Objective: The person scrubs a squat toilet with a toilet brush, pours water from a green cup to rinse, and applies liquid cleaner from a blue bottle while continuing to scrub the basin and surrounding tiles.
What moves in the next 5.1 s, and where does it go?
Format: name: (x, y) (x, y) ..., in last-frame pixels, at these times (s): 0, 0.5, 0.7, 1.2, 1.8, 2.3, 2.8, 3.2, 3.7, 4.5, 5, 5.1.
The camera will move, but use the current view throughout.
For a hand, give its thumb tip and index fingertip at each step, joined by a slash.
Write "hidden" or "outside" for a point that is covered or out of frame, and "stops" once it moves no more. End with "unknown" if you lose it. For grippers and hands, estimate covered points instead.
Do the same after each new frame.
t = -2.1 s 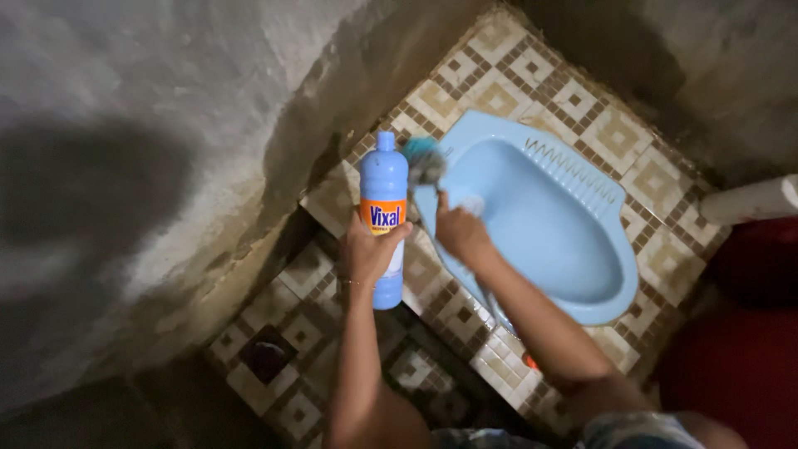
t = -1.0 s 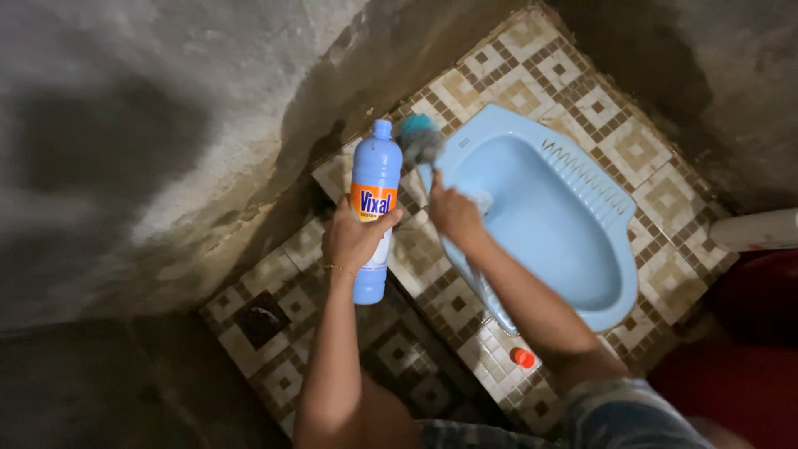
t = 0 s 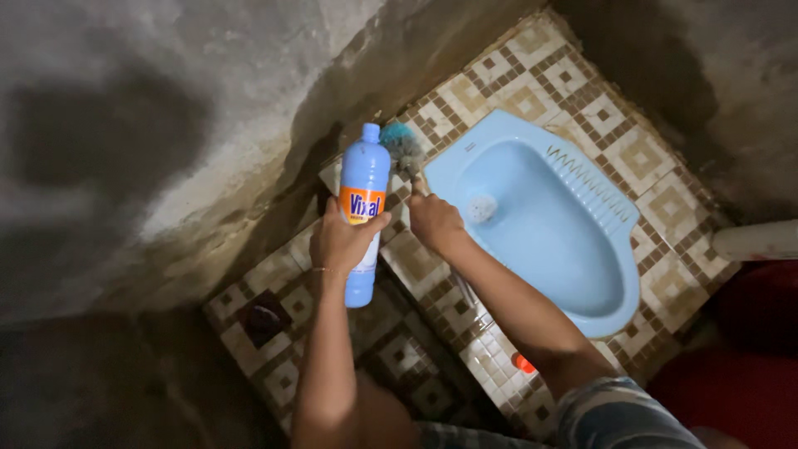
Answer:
blue Vixal cleaner bottle: (363, 213) (370, 212) (371, 213) (378, 213) (385, 211) (386, 214) (391, 207) (390, 200) (402, 188) (386, 171) (385, 168) (382, 165)
toilet brush with teal and grey bristles: (420, 192) (443, 181) (457, 166) (474, 160) (462, 157) (478, 157) (475, 147) (474, 183) (475, 163) (474, 130) (494, 106) (465, 126)
left hand: (387, 220)/(351, 212) (393, 218)/(359, 206) (394, 219)/(361, 208) (402, 218)/(367, 206) (408, 219)/(374, 206) (410, 221)/(375, 206) (414, 212)/(381, 200) (415, 206)/(378, 193) (433, 186)/(384, 175) (414, 174)/(368, 158) (413, 169)/(364, 146) (413, 167)/(365, 149)
right hand: (428, 201)/(429, 173) (444, 191)/(451, 164) (456, 183)/(458, 157) (473, 198)/(494, 159) (464, 182)/(465, 164) (473, 178)/(479, 160) (473, 170)/(475, 152) (478, 204)/(482, 184) (478, 190)/(480, 167) (472, 159)/(478, 133) (486, 138)/(495, 112) (472, 159)/(476, 133)

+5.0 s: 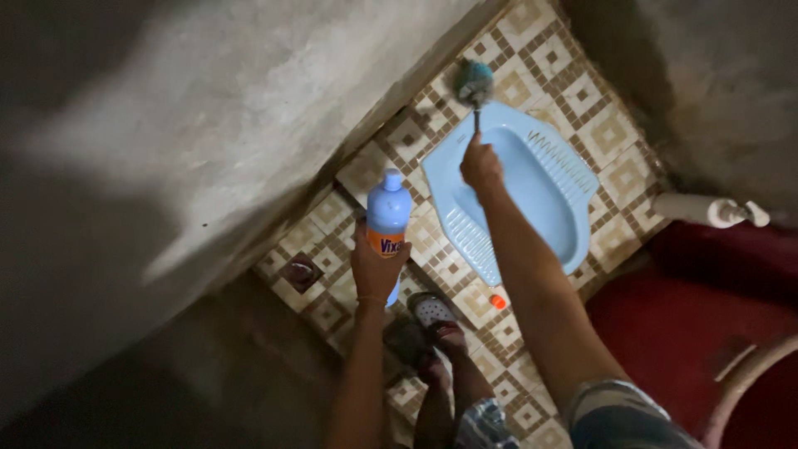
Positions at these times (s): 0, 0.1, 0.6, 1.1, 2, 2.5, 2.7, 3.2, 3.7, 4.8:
blue Vixal cleaner bottle: (388, 241) (386, 236) (389, 225) (392, 228) (392, 251) (389, 256) (388, 257) (386, 255) (384, 248) (357, 233)
toilet brush with teal and grey bristles: (478, 130) (451, 150) (462, 126) (465, 122) (451, 230) (447, 235) (434, 170) (435, 168) (434, 163) (413, 188)
left hand: (408, 244)/(372, 219) (408, 240)/(372, 220) (413, 230)/(373, 213) (416, 234)/(376, 212) (408, 253)/(379, 242) (405, 255)/(375, 239) (407, 257)/(377, 241) (409, 257)/(375, 247) (404, 245)/(372, 238) (375, 237)/(349, 225)
right hand: (469, 159)/(478, 135) (455, 181)/(461, 157) (458, 154)/(460, 133) (458, 153)/(465, 126) (469, 255)/(464, 223) (456, 273)/(455, 235) (449, 214)/(444, 181) (451, 210)/(448, 180) (453, 197)/(446, 171) (433, 213)/(423, 193)

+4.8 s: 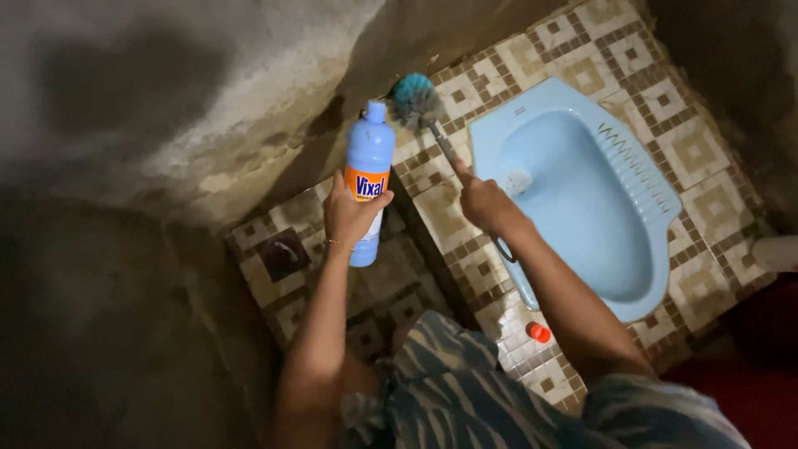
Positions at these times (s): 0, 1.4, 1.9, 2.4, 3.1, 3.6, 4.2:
toilet brush with teal and grey bristles: (451, 156) (435, 165) (458, 191) (467, 177) (502, 115) (484, 130) (497, 119)
left hand: (391, 194)/(358, 175) (386, 194)/(352, 177) (384, 192)/(350, 175) (386, 191)/(350, 176) (382, 190)/(345, 176) stops
right hand: (473, 194)/(463, 166) (441, 183)/(438, 164) (470, 217)/(459, 182) (482, 195)/(471, 167) (490, 128)/(487, 115) (482, 146)/(479, 124) (495, 132)/(487, 114)

